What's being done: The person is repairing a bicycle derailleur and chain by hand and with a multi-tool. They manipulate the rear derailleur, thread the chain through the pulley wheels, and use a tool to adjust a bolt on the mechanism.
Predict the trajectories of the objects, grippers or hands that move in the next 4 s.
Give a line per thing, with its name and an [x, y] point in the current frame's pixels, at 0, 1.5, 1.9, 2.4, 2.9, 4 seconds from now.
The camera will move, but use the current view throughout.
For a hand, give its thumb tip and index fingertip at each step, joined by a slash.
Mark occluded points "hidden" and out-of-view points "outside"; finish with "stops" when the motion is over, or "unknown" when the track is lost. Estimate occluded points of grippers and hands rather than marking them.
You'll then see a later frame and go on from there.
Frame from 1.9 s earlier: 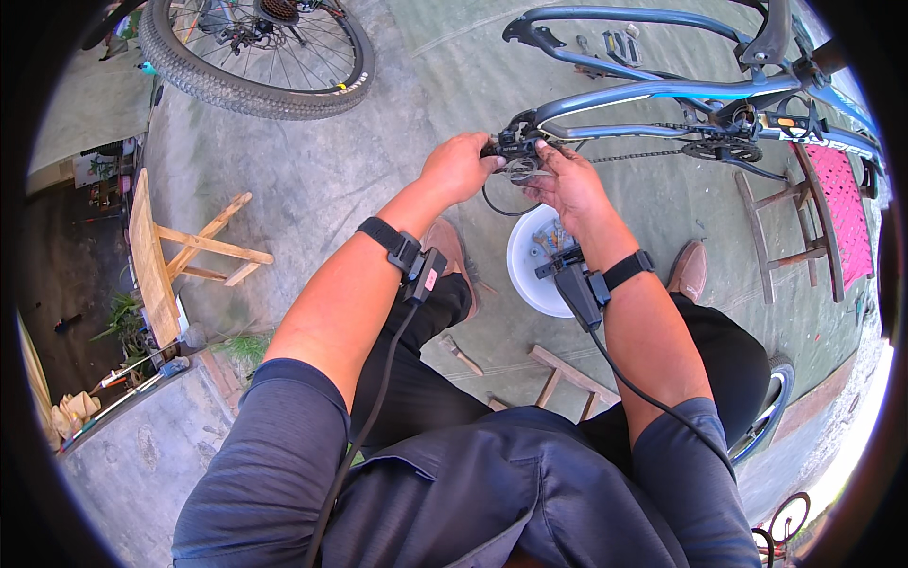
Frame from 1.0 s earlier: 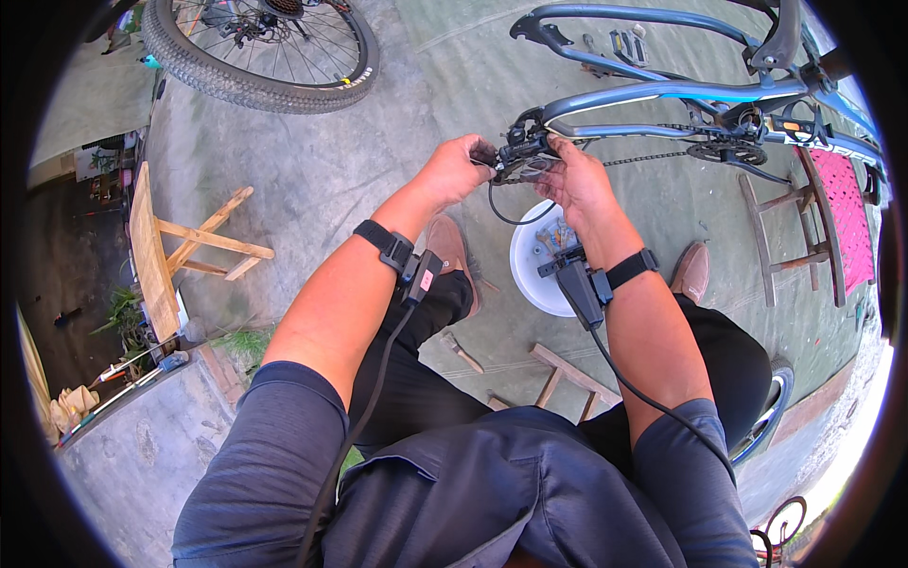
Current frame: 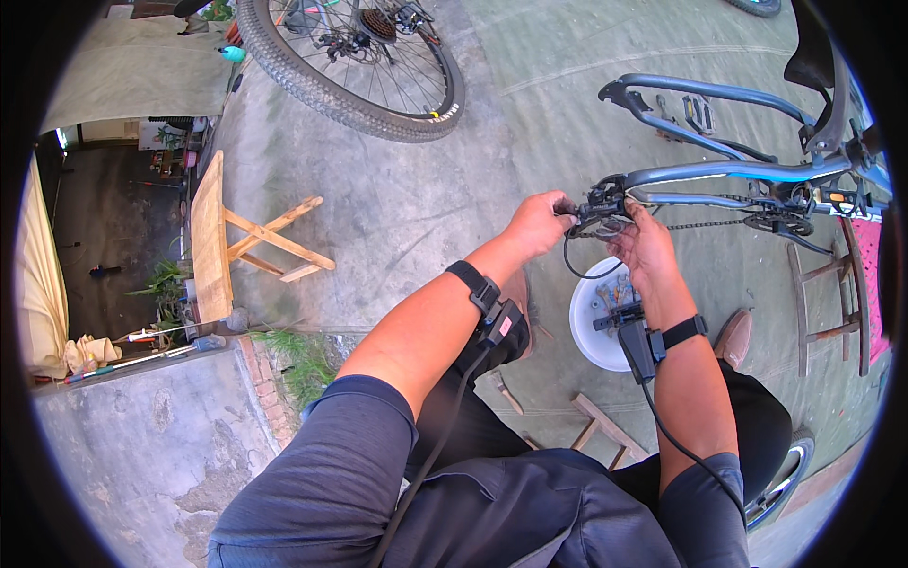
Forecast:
left hand: [573, 222]/[572, 214] [571, 235]/[571, 216] [569, 231]/[569, 208] [569, 217]/[568, 199] [572, 211]/[571, 193] unknown

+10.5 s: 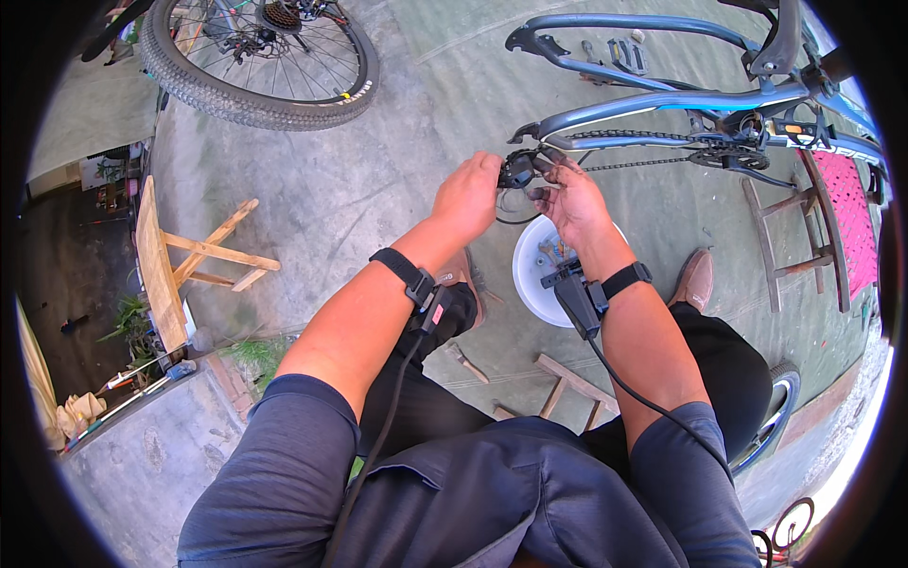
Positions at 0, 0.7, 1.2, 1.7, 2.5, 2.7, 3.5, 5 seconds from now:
black rear derailleur: [518, 170] [511, 176] [517, 172] [510, 178] [506, 178] [503, 174] [492, 152] [503, 155]
bicycle chain: [637, 163] [636, 163] [634, 167] [634, 169] [631, 178] [630, 175] [617, 159] [618, 158]
left hand: [488, 188]/[496, 168] [481, 195]/[490, 174] [492, 195]/[495, 179] [495, 204]/[493, 182] [526, 208]/[510, 197] [522, 201]/[505, 193] [508, 182]/[489, 170] [506, 177]/[498, 162]
right hand: [550, 171]/[544, 152] [549, 167]/[541, 151] [526, 175]/[524, 151] [519, 175]/[513, 160] [503, 189]/[506, 170] [501, 184]/[505, 165] [477, 171]/[501, 132] [495, 181]/[508, 144]

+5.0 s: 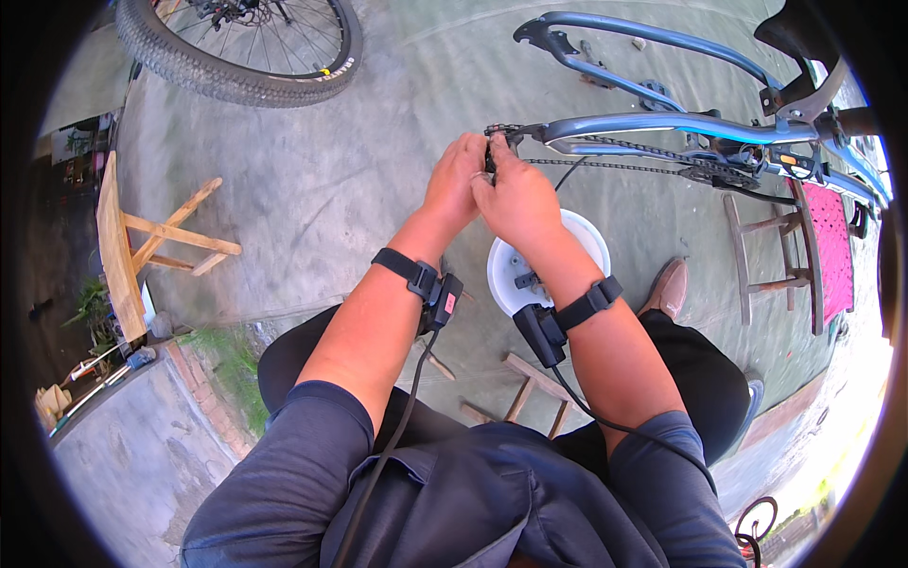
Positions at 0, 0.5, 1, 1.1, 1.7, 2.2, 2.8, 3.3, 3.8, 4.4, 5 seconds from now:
black rear derailleur: [492, 151] [502, 152] [506, 152] [506, 153] [508, 159] [508, 162] [528, 155] [532, 150] [501, 162] [502, 179] [503, 183]
bicycle chain: [613, 166] [624, 168] [627, 170] [627, 169] [624, 167] [617, 168] [632, 171] [646, 172] [625, 172] [610, 177] [617, 176]
left hand: [491, 173]/[486, 157] [481, 165]/[487, 149] [483, 167]/[491, 153] [485, 166]/[492, 150] [485, 173]/[493, 156] [492, 169]/[495, 159] [503, 177]/[505, 159] [509, 171]/[512, 156] [482, 179]/[483, 161] [488, 196]/[487, 177] [492, 204]/[491, 182]
right hand: [483, 178]/[499, 139] [514, 176]/[510, 141] [515, 180]/[511, 142] [514, 182]/[511, 143] [514, 190]/[515, 147] [519, 188]/[516, 144] [534, 188]/[531, 141] [531, 182]/[532, 138] [507, 188]/[519, 145] [528, 240]/[526, 213] [580, 185]/[570, 181]

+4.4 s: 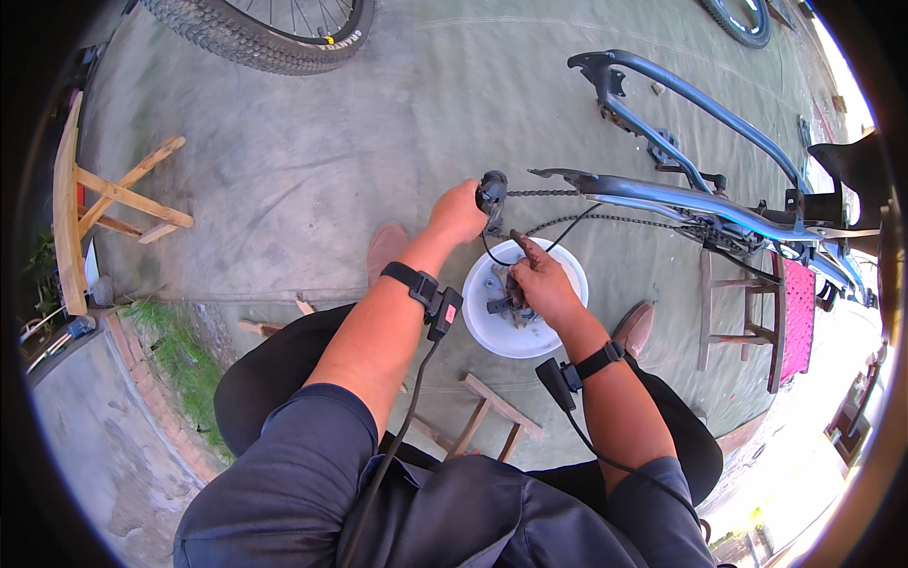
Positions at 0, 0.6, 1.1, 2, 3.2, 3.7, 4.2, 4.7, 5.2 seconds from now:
black rear derailleur: [491, 196] [493, 201] [500, 207] [523, 206] [529, 195] stops
bicycle chain: [604, 217] [611, 218] [621, 218] [626, 221] [608, 219] stops
folding bicycle multi-tool: [504, 304] [504, 304] [504, 304] [504, 304] [504, 304] [504, 304] [520, 295] [521, 294] [546, 279]
left hand: [476, 212]/[477, 191] [480, 223]/[483, 199] [482, 225]/[490, 205] [498, 213]/[511, 195] [450, 119]/[455, 91] [428, 212]/[437, 162] [397, 205]/[405, 160] [398, 214]/[408, 172] [408, 218]/[415, 175]
right hand: [514, 269]/[514, 238] [573, 219]/[563, 213] [570, 195]/[550, 186] [548, 205]/[545, 198] [611, 264]/[597, 256] [566, 306]/[556, 302] [524, 312]/[528, 294] [513, 309]/[514, 297] [546, 285]/[542, 282]

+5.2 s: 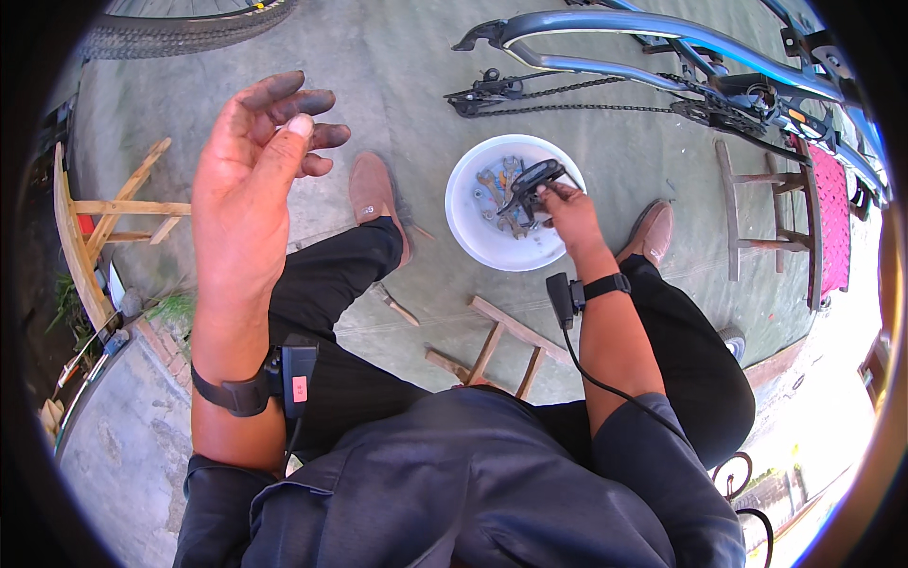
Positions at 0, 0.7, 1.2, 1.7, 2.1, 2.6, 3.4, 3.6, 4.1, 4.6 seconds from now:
folding bicycle multi-tool: [535, 180] [601, 161] [439, 196] [353, 155] [330, 160] [346, 170] [533, 348] [587, 450] [624, 378] [615, 345]
small dark bolt: hidden hidden hidden hidden [539, 199] [540, 202] [783, 316] [759, 320] [742, 283] [733, 261]
left hand: [292, 119]/[300, 80] [321, 129]/[324, 89] [452, 238]/[431, 175] [380, 194]/[372, 133] [360, 203]/[362, 136] [374, 209]/[361, 157] [520, 397]/[562, 269] [576, 509]/[592, 302] [594, 416]/[610, 271] [593, 372]/[598, 253]
right hand: [541, 188]/[538, 187] [609, 167]/[598, 164] [466, 214]/[447, 202] [622, 151]/[611, 149] [530, 207]/[544, 200] [526, 205]/[540, 208] [771, 344]/[786, 272] [748, 345]/[767, 287] [733, 305]/[750, 261] [727, 279]/[737, 243]

